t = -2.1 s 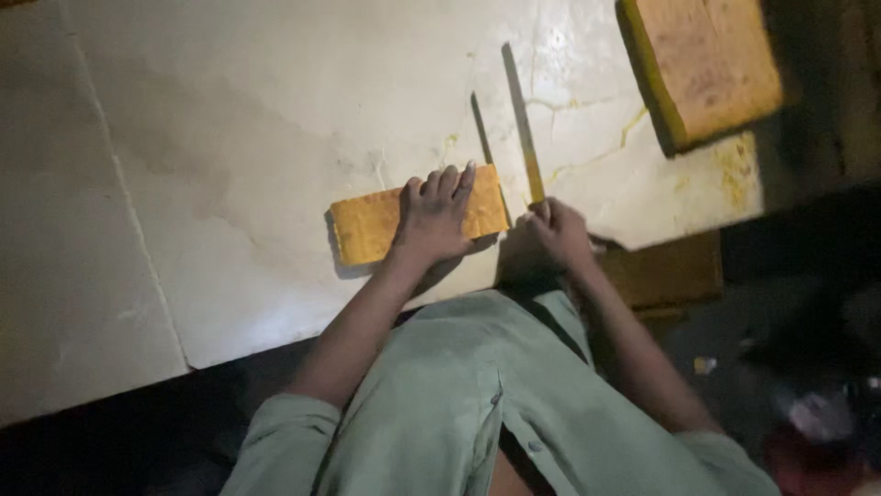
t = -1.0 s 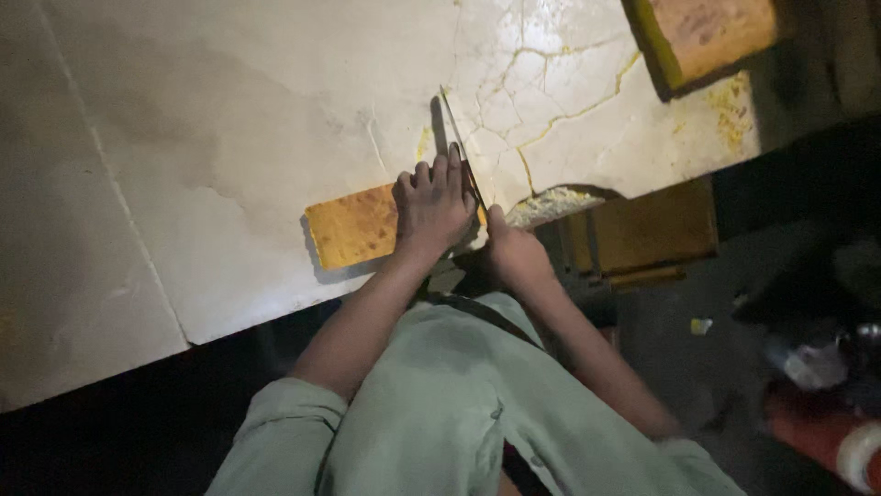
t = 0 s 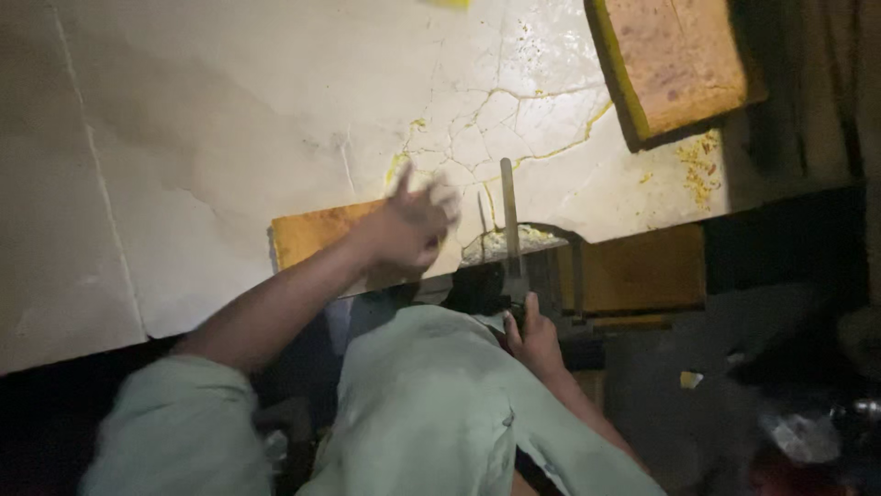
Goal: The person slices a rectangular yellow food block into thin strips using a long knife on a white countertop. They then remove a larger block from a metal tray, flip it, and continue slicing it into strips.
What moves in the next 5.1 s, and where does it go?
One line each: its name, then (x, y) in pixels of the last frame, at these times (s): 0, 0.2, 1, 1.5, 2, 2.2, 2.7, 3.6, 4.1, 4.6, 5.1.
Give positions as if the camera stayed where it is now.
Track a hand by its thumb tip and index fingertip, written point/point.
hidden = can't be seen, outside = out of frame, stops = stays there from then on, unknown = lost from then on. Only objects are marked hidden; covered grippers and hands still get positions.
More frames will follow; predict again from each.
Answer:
long knife: (511, 231) (499, 219) (342, 58) (338, 54) (349, 82) (362, 106) (361, 109) (408, 236) (420, 207) (433, 91) (483, 90)
rectangular yellow cake block: (355, 237) (358, 202) (352, 171) (350, 171) (343, 163) (340, 162) (338, 160) (336, 155) (309, 116) (259, 35) (305, 126)
long yellow cake strip: hidden hidden hidden hidden hidden hidden hidden (377, 136) (390, 126) (403, 61) hidden
left hand: (433, 237)/(444, 210) (401, 159)/(393, 130) (362, 116)/(350, 80) (355, 118)/(345, 85) (356, 118)/(339, 78) (355, 110)/(337, 65) (362, 185)/(351, 135) (371, 199)/(356, 156) (347, 198)/(360, 180) (290, 83)/(242, 30) (352, 123)/(325, 59)
right hand: (506, 319)/(524, 300) (507, 304)/(528, 277) (373, 142)/(379, 128) (365, 143)/(376, 130) (374, 175)/(386, 153) (392, 187)/(395, 168) (388, 194)/(396, 175) (442, 330)/(443, 292) (448, 283)/(460, 266) (487, 124)/(491, 120) (476, 180)/(498, 167)

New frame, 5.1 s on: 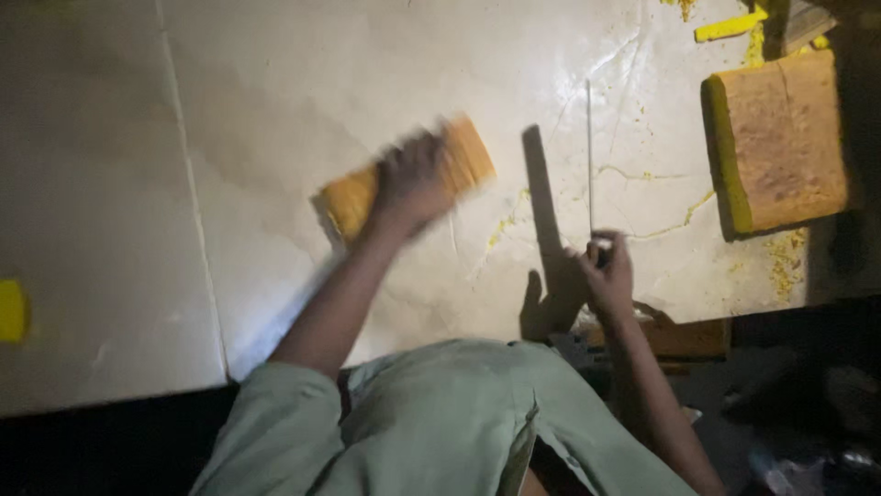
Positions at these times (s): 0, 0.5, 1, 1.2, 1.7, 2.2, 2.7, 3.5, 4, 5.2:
long knife: (591, 163) (528, 250) (534, 226) (529, 227) (533, 261) (529, 239) (535, 309) (529, 302) (513, 241) (504, 236)
rectangular yellow cake block: (406, 179) (460, 285) (458, 290) (456, 294) (456, 295) (456, 291) (456, 290) (459, 288) stops
left hand: (453, 180)/(439, 116) (504, 315)/(502, 243) (526, 281)/(517, 246) (528, 281)/(516, 242) (528, 284)/(517, 251) (524, 279)/(514, 239) (522, 277)/(512, 237) (516, 278)/(504, 238) (508, 278)/(498, 235) (503, 277)/(489, 235)
right hand: (573, 250)/(594, 238) (540, 342)/(551, 316) (537, 321)/(546, 305) (531, 323)/(544, 306) (548, 350)/(554, 332) (537, 330)/(542, 312) (549, 404)/(560, 360) (551, 401)/(557, 362) (524, 334)/(534, 313) (516, 330)/(526, 299)

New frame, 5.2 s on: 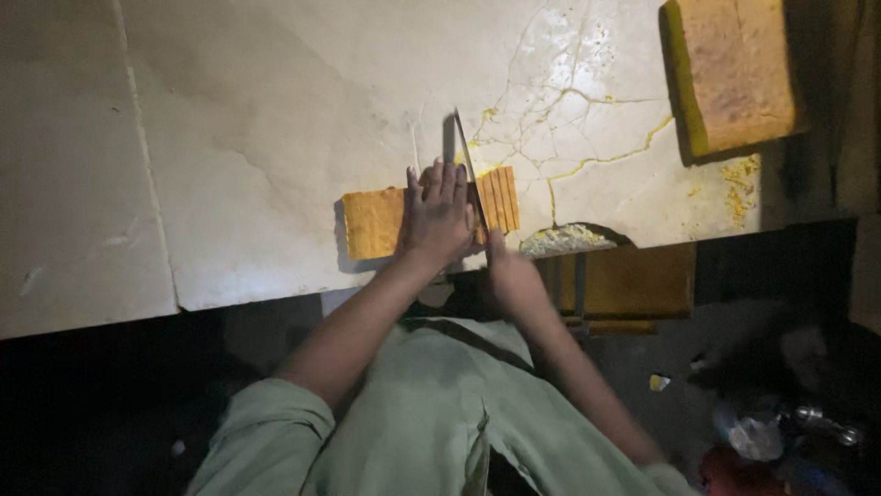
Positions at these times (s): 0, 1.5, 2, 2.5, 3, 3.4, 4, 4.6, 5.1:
long knife: (472, 174) (450, 154) (453, 164) (458, 215) (468, 250) (433, 147) (431, 157) (426, 168) (430, 209)
left hand: (471, 208)/(456, 164) (455, 210)/(441, 166) (451, 204)/(437, 162) (448, 211)/(434, 168) (444, 213)/(430, 168) (439, 206)/(424, 163) (434, 206)/(419, 162) (427, 206)/(413, 163) (424, 212)/(409, 168)
right hand: (486, 270)/(496, 238) (460, 265)/(476, 226) (462, 273)/(481, 222) (482, 312)/(486, 266) (486, 354)/(487, 293) (443, 267)/(463, 212) (437, 262)/(454, 230) (430, 278)/(450, 233) (446, 304)/(454, 263)

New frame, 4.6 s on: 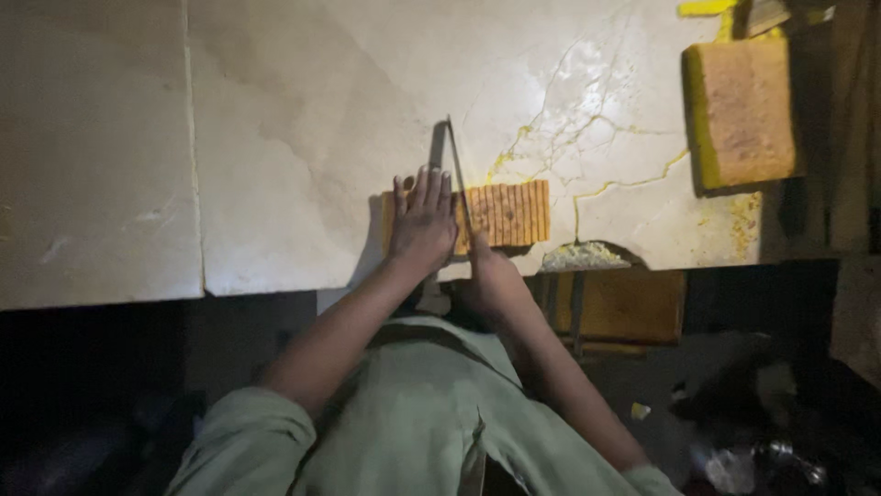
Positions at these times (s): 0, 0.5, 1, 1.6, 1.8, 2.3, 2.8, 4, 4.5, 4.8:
long knife: (460, 179) (456, 219) (461, 251) (455, 220) (454, 242) (454, 253) (428, 169) (423, 168) (423, 209) (414, 190)
left hand: (456, 215)/(448, 173) (452, 220)/(442, 178) (444, 217)/(436, 174) (443, 223)/(434, 179) (444, 225)/(434, 180) (436, 225)/(428, 180) (429, 216)/(419, 175) (418, 216)/(409, 174) (418, 219)/(408, 176) (410, 220)/(401, 176)
right hand: (454, 285)/(475, 243) (464, 311)/(474, 272) (476, 340)/(480, 291) (469, 302)/(477, 293) (468, 340)/(476, 294) (448, 354)/(468, 288) (431, 278)/(448, 236) (423, 274)/(440, 232) (421, 317)/(446, 275) (416, 297)/(435, 258)

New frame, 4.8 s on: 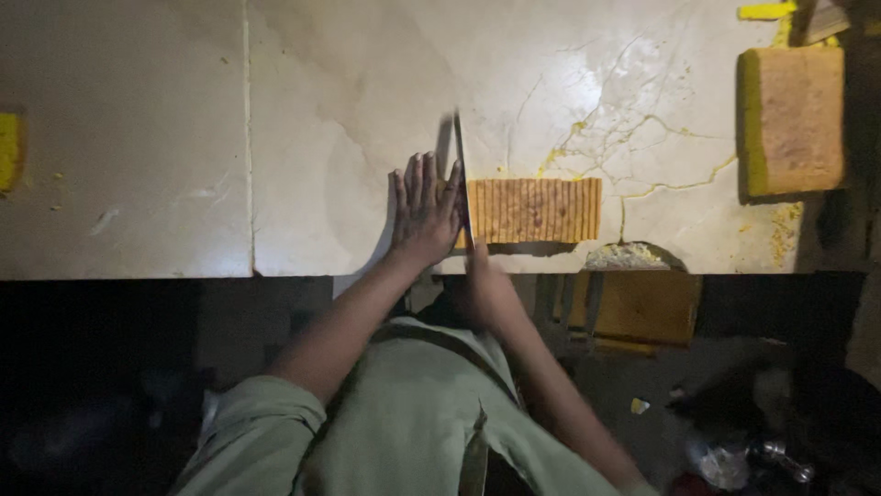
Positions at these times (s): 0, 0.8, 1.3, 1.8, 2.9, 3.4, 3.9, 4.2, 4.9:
long knife: (464, 179) (470, 256) (449, 159) (443, 181) (571, 116) outside outside (457, 62) (701, 268)
rectangular yellow cake block: (522, 212) (520, 212) (520, 209) (519, 211) (507, 208) (332, 73) outside stops
left hand: (457, 210)/(454, 164) (452, 212)/(448, 163) (444, 203)/(440, 157) (437, 205)/(424, 161) (496, 248)/(473, 182) (285, 115)/(220, 71) (272, 126)/(218, 93) (257, 112)/(226, 86) (651, 276)/(674, 236)
right hand: (460, 287)/(480, 249) (480, 321)/(482, 319) (439, 269)/(465, 227) (436, 296)/(456, 253) (574, 213)/(583, 193) (423, 110)/(429, 96) (287, 50)/(279, 20) (530, 120)/(528, 104) (672, 334)/(676, 336)

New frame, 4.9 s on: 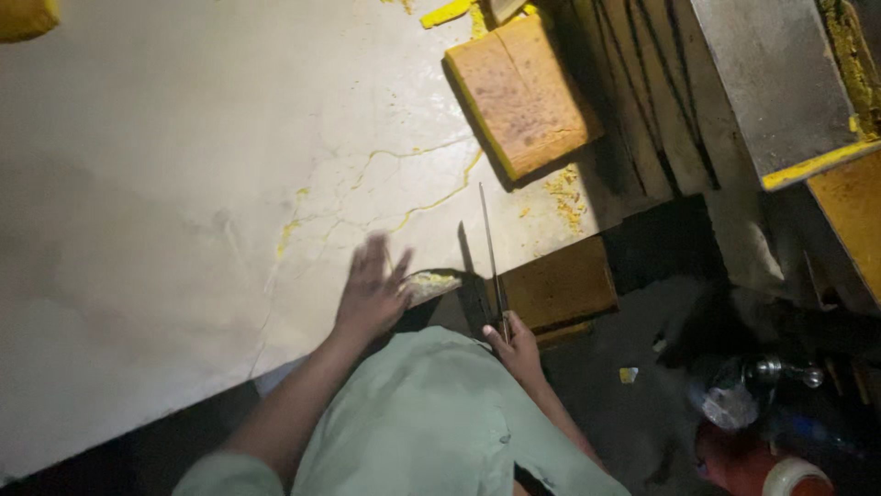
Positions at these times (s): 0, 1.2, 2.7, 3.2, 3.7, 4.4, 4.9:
long knife: (491, 251) (359, 180) (305, 240) (338, 291) (387, 291) (296, 244) (355, 317)
rectangular yellow cake block: (501, 107) (289, 271) (240, 323) stops
short yellow cake slice: hidden hidden hidden (340, 284) (309, 139) hidden hidden
left hand: (413, 288)/(408, 246) (240, 278)/(189, 262) (318, 293)/(296, 260) (321, 297)/(297, 253) (282, 255)/(266, 223) (315, 289)/(293, 249) (318, 292)/(295, 256)
right hand: (486, 325)/(498, 323) (410, 268)/(396, 251) (333, 324)/(340, 309) (361, 372)/(367, 354) (399, 376)/(411, 362) (318, 329)/(332, 306) (394, 394)/(386, 355)

